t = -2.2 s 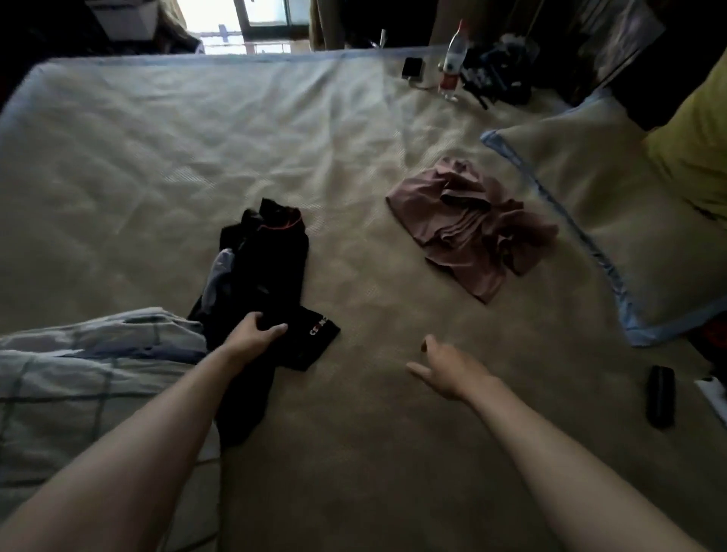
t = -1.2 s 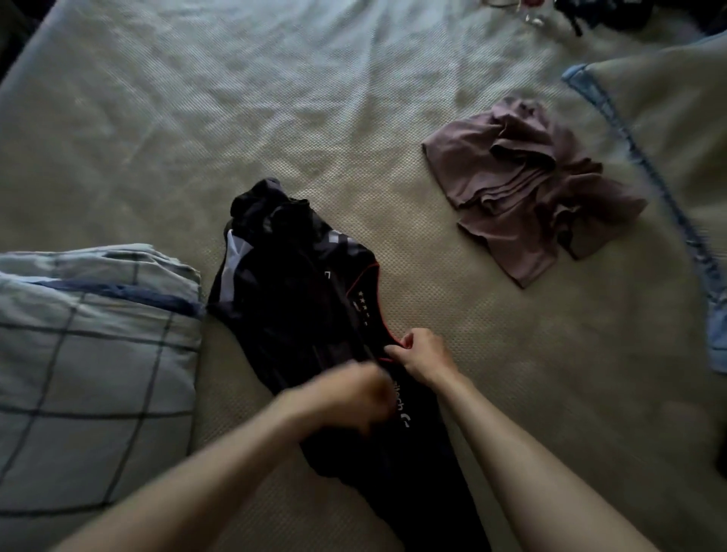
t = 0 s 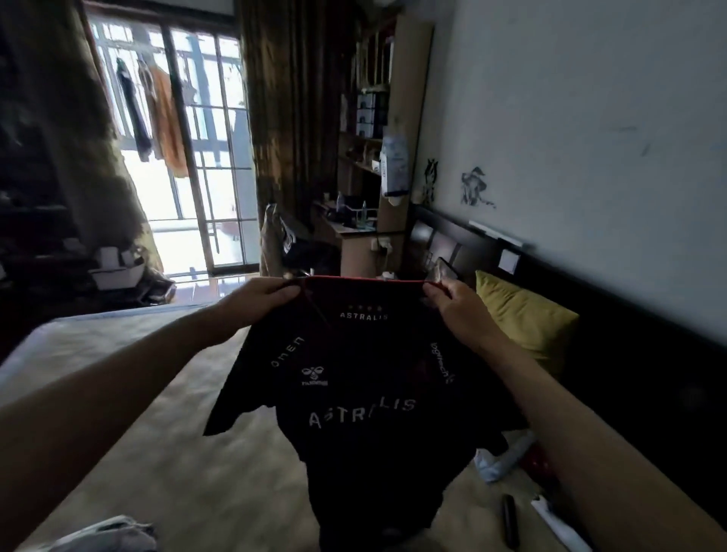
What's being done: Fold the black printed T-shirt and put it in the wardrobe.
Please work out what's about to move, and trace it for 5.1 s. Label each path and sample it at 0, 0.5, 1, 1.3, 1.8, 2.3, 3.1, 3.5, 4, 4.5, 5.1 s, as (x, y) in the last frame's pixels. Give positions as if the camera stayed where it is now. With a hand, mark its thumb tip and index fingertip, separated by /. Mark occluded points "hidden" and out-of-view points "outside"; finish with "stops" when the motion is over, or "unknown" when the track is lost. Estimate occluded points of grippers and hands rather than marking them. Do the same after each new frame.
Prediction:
black printed T-shirt: (363, 404) (333, 505) outside outside outside outside outside outside outside outside outside
left hand: (299, 290)/(309, 292) (219, 311)/(238, 315) (191, 469)/(201, 463) (233, 527)/(235, 526) (246, 519)/(248, 520) (248, 468)/(240, 465) (315, 486)/(315, 461) (216, 551)/(189, 547) (168, 522)/(159, 536) (154, 543)/outside (109, 532)/(105, 530)
right hand: (426, 284)/(424, 299) (441, 302)/(467, 332) (409, 500)/(396, 498) (344, 516)/(340, 519) (318, 480)/(320, 484) (308, 448)/(318, 454) (386, 494)/(395, 492) (345, 492)/(348, 480) (209, 549)/(221, 530) (195, 548)/(204, 530) outside

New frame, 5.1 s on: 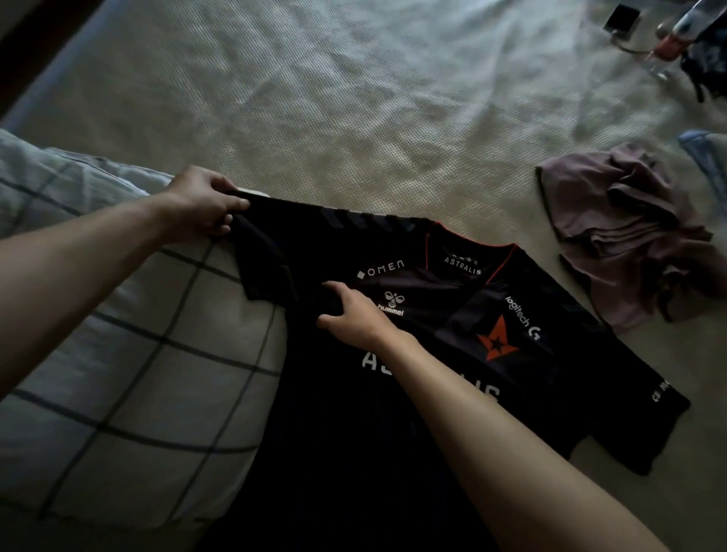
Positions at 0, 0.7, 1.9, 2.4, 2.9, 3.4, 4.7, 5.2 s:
black printed T-shirt: (392, 404) (482, 431) (509, 398) (485, 444) (496, 511) (519, 546) (509, 503) (506, 539)
left hand: (248, 205)/(244, 200) (510, 253)/(508, 262) (525, 261)/(515, 253) (511, 395)/(494, 385) outside outside outside outside
right hand: (317, 320)/(325, 283) (553, 346)/(554, 331) (687, 398)/(675, 410) (641, 442)/(667, 451) outside outside outside outside

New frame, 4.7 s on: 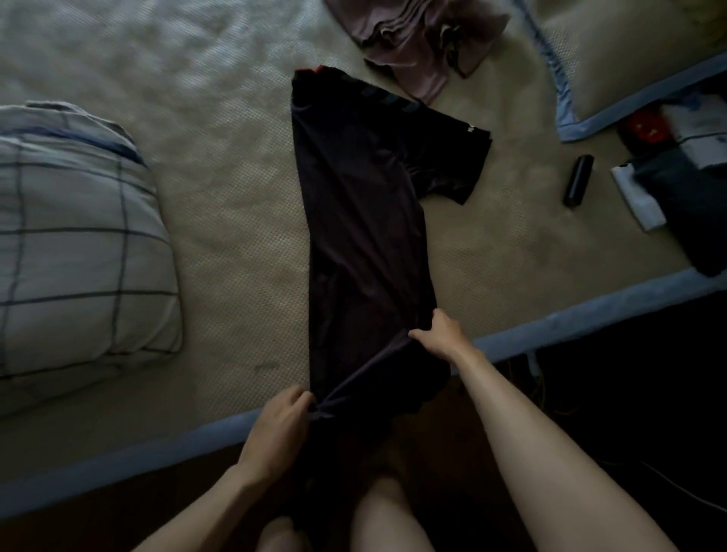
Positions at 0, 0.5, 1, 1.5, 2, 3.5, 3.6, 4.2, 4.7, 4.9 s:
black printed T-shirt: (369, 239) (367, 255) (370, 253) (383, 225) (364, 161) (340, 153) (348, 189) (355, 251) (355, 278) (355, 274)
left hand: (310, 416)/(316, 410) (320, 441)/(317, 429) (329, 464)/(327, 460) (389, 231)/(382, 195) (411, 139)/(408, 112) (295, 87)/(290, 79) (294, 215)/(297, 207) (314, 171)/(311, 149) (300, 328)/(311, 313) (331, 329)/(331, 312)
right hand: (409, 330)/(426, 320) (434, 346)/(442, 338) (433, 395)/(435, 368) (434, 215)/(429, 228) (451, 141)/(442, 146) (378, 109)/(386, 87) (392, 186)/(391, 173) (365, 179)/(375, 154) (421, 300)/(404, 286) (362, 302)/(352, 276)

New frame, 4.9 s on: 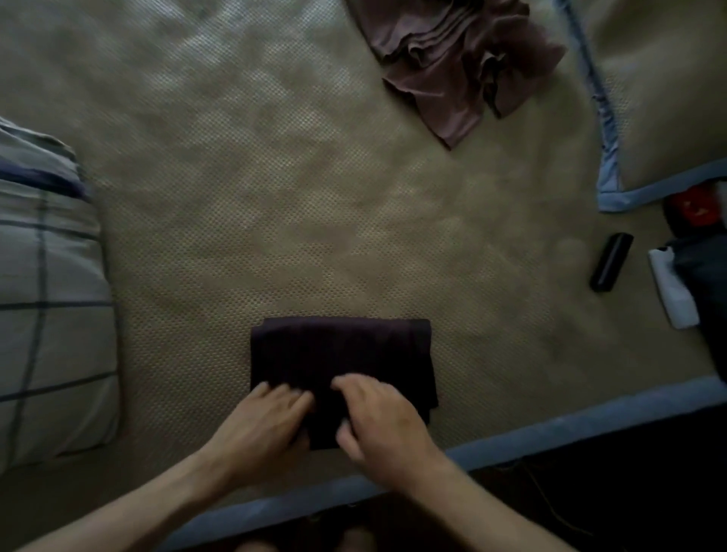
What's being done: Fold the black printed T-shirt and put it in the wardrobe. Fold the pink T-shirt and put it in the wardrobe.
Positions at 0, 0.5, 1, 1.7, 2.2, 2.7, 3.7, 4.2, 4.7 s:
black printed T-shirt: (341, 370) (343, 381) (356, 381) hidden hidden hidden hidden hidden hidden
left hand: (303, 440)/(306, 413) (283, 372)/(254, 332) (305, 351)/(298, 337) unknown
right hand: (344, 422)/(336, 377) (400, 369)/(434, 336) (419, 378)/(427, 365) unknown

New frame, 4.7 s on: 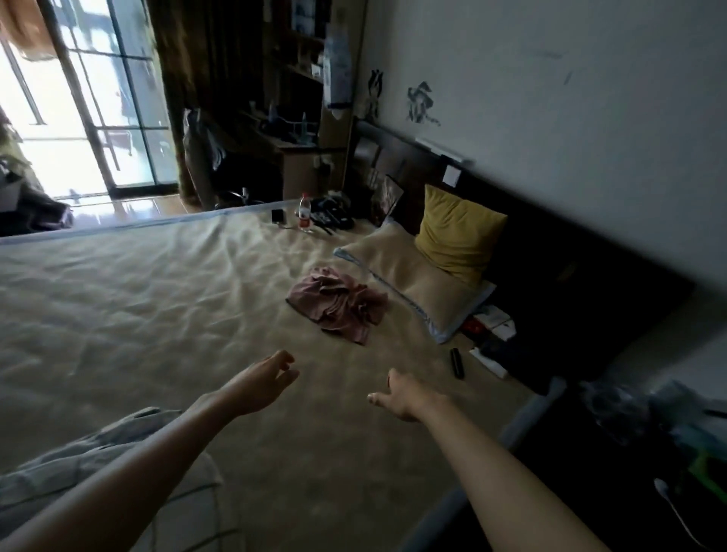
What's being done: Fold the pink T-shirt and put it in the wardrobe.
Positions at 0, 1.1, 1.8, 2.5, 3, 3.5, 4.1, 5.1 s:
pink T-shirt with star: (337, 303) (343, 301) (364, 354) (363, 263) (406, 281) (408, 283) (417, 304) (407, 287)
left hand: (297, 372)/(293, 363) (320, 388)/(308, 378) (370, 297)/(377, 295) (377, 141)/(374, 146) (361, 192)/(332, 148) (409, 181)/(396, 184) (439, 202)/(423, 218) (485, 153)/(463, 168)
right hand: (370, 395)/(394, 381) (350, 342)/(352, 340) (371, 358)/(366, 337) (410, 223)/(401, 231) (455, 172)/(444, 167) (453, 227)/(438, 225) (431, 145)/(432, 166) (464, 192)/(456, 196)

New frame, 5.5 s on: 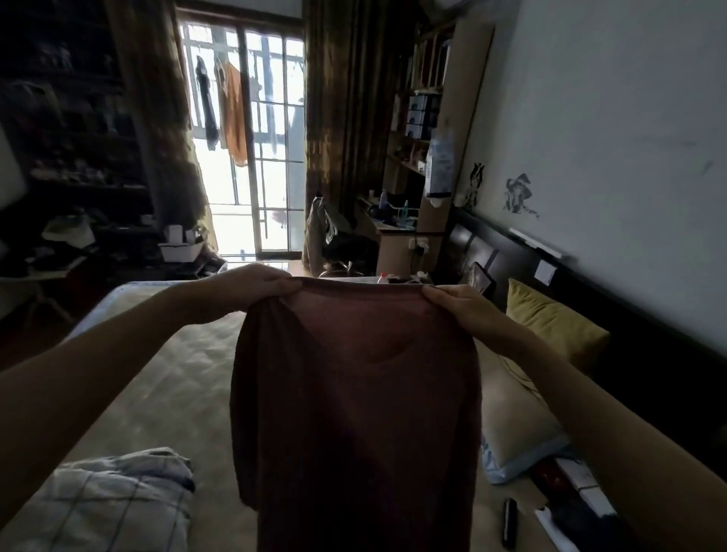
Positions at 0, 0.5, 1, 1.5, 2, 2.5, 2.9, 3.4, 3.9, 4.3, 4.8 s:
pink T-shirt with star: (361, 421) (355, 389) outside outside (303, 542) (298, 520) (303, 514) (306, 513) (318, 508) (318, 516) (307, 530)
left hand: (302, 283)/(295, 305) (326, 290)/(306, 314) (161, 548)/(209, 500) (265, 490)/(252, 488) (269, 466)/(262, 476) (272, 421)/(265, 427) (340, 467)/(346, 448) (360, 450)/(357, 430) (362, 448)/(358, 430) (361, 448)/(357, 430) (371, 469)/(369, 450)
right hand: (426, 287)/(412, 302) (440, 299)/(431, 314) (470, 493)/(442, 481) (374, 479)/(379, 493) (331, 451)/(337, 462) (323, 412)/(334, 422) (359, 452)/(365, 455) (383, 464)/(385, 468) (406, 475)/(415, 472) (424, 478)/(433, 477) (421, 501)/(431, 511)

